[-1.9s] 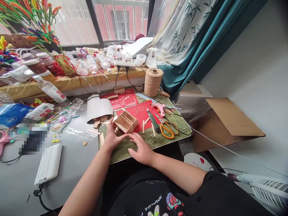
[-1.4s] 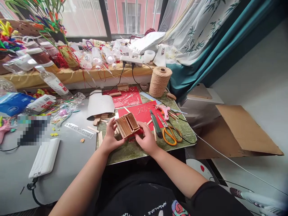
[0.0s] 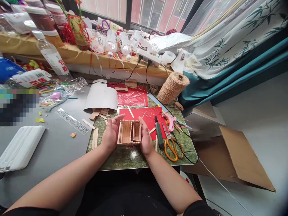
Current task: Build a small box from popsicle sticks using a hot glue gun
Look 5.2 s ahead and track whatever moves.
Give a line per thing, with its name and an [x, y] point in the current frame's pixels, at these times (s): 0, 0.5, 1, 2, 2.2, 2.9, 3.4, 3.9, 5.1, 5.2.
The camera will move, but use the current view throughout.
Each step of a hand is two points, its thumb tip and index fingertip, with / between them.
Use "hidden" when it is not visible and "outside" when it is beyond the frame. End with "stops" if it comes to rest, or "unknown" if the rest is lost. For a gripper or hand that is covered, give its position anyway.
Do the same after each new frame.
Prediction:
popsicle stick box: [130, 133] [130, 134] [132, 137] [131, 137] [131, 138] [132, 138] [132, 139] [137, 139] [142, 138] [144, 137]
left hand: [110, 118]/[125, 116] [116, 119]/[128, 119] [120, 121]/[129, 124] [126, 127]/[129, 125] [126, 128]/[129, 126] [126, 124]/[131, 126] [126, 123]/[133, 127] [131, 160]/[132, 122] [134, 159]/[134, 146] [134, 157]/[131, 142]
right hand: [146, 128]/[141, 118] [143, 131]/[138, 121] [145, 129]/[136, 124] [139, 131]/[136, 125] [139, 131]/[136, 126] [140, 131]/[137, 127] [140, 132]/[136, 128] [145, 131]/[142, 128] [143, 142]/[147, 130] [146, 139]/[150, 130]

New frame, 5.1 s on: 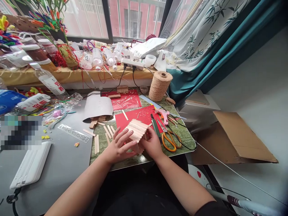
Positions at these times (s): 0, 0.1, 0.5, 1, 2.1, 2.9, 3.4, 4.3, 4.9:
popsicle stick box: [137, 134] [138, 133] [140, 127] [141, 126] [137, 133] [127, 127] [125, 125] [133, 123] [131, 125]
left hand: [134, 155]/[132, 144] [133, 153]/[128, 139] [128, 140]/[128, 140] [131, 140]/[129, 138] [126, 132]/[127, 127] [127, 137]/[122, 121] [122, 131]/[127, 119] [128, 132]/[127, 119] [136, 138]/[123, 117]
right hand: [138, 137]/[140, 127] [140, 134]/[142, 126] [142, 131]/[148, 120] [141, 130]/[147, 120] [140, 127]/[139, 126] [144, 126]/[136, 127] [127, 137]/[137, 119] [138, 134]/[145, 120] [137, 134]/[142, 120]

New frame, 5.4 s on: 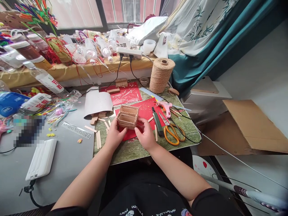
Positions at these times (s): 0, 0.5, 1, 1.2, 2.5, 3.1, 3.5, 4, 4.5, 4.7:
popsicle stick box: [128, 117] [124, 119] [126, 119] [120, 116] [125, 115] stops
popsicle stick: [156, 133] [156, 133] [156, 133] [156, 133] [156, 133] [156, 133] [135, 127] [135, 128] [134, 130] [136, 130]
right hand: [135, 128]/[137, 119] [134, 131]/[134, 123] [134, 129]/[141, 115] [145, 123]/[149, 111] [156, 137]/[155, 137] [148, 142]/[150, 144] [156, 134]/[159, 128] [166, 131]/[166, 129] [175, 140]/[174, 133] [173, 142]/[171, 136]

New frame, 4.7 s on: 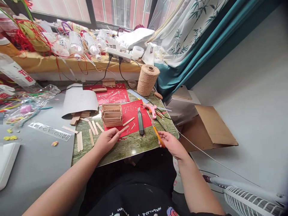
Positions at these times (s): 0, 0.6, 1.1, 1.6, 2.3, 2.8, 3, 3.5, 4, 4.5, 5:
orange-handled scissors: [156, 130] [143, 152] [143, 152] [142, 152] [142, 154] [142, 150] [140, 153] [136, 155] stops
popsicle stick: [123, 130] [125, 131] [133, 135] [132, 136] [131, 137] [128, 135] [127, 136] [126, 138] [127, 139] stops
left hand: [121, 133]/[116, 139] [120, 134]/[115, 142] [130, 138]/[122, 143] [129, 137]/[121, 142] [129, 138]/[121, 143] [126, 137]/[119, 144] [125, 138]/[118, 144] [125, 141]/[118, 145] [126, 141]/[119, 146] [126, 141]/[118, 146] [126, 143]/[118, 148]
right hand: [157, 140]/[156, 135] [151, 167]/[139, 159] [143, 167]/[138, 158] [137, 155]/[140, 158] [136, 156]/[139, 160] [140, 160]/[139, 158] [139, 165]/[137, 160] [134, 168]/[135, 161] [131, 172]/[134, 161] [130, 168]/[136, 163] [132, 162]/[137, 163]

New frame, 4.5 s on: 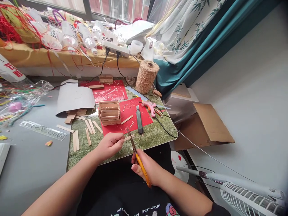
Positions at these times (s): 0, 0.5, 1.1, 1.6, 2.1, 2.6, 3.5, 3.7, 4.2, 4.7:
left hand: [124, 141]/[116, 146] [124, 142]/[116, 148] [124, 144]/[117, 149] [125, 145]/[119, 150] [125, 143]/[120, 151] [124, 143]/[120, 150] [126, 142]/[123, 149] [125, 144]/[122, 150] stops
right hand: [129, 168]/[134, 162] [130, 162]/[136, 163] [131, 161]/[134, 166] [131, 161]/[135, 168] [131, 161]/[135, 168] [133, 165]/[134, 167] [129, 169]/[133, 168] [128, 166]/[133, 167] [129, 163]/[133, 166] [129, 162]/[133, 166]

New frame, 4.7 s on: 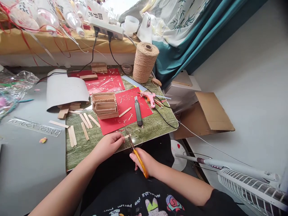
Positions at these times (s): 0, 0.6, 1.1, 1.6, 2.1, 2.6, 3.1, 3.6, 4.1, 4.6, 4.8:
orange-handled scissors: [135, 151] [136, 150] [135, 150] [137, 148] [137, 151] [136, 152] [135, 152] [135, 151] [119, 147] stops
popsicle stick: [126, 137] [126, 137] [126, 136] [126, 136] [126, 133] [126, 135] [125, 138] [125, 137] [108, 133] stops
left hand: [124, 139]/[122, 145] [124, 138]/[122, 145] [123, 138]/[122, 144] [124, 138]/[122, 143] [125, 136]/[120, 143] [125, 137]/[119, 144] [126, 137]/[119, 145] [127, 136]/[120, 144] [107, 135]/[104, 141] [107, 136]/[100, 141] [108, 137]/[101, 142]
right hand: [129, 155]/[134, 158] [130, 154]/[134, 159] [132, 154]/[135, 159] [133, 153]/[137, 158] [130, 159]/[133, 159] [130, 159]/[133, 159] [130, 156]/[133, 158] [132, 157]/[134, 159] [114, 157]/[118, 160] [114, 160]/[116, 162] [114, 160]/[118, 164]

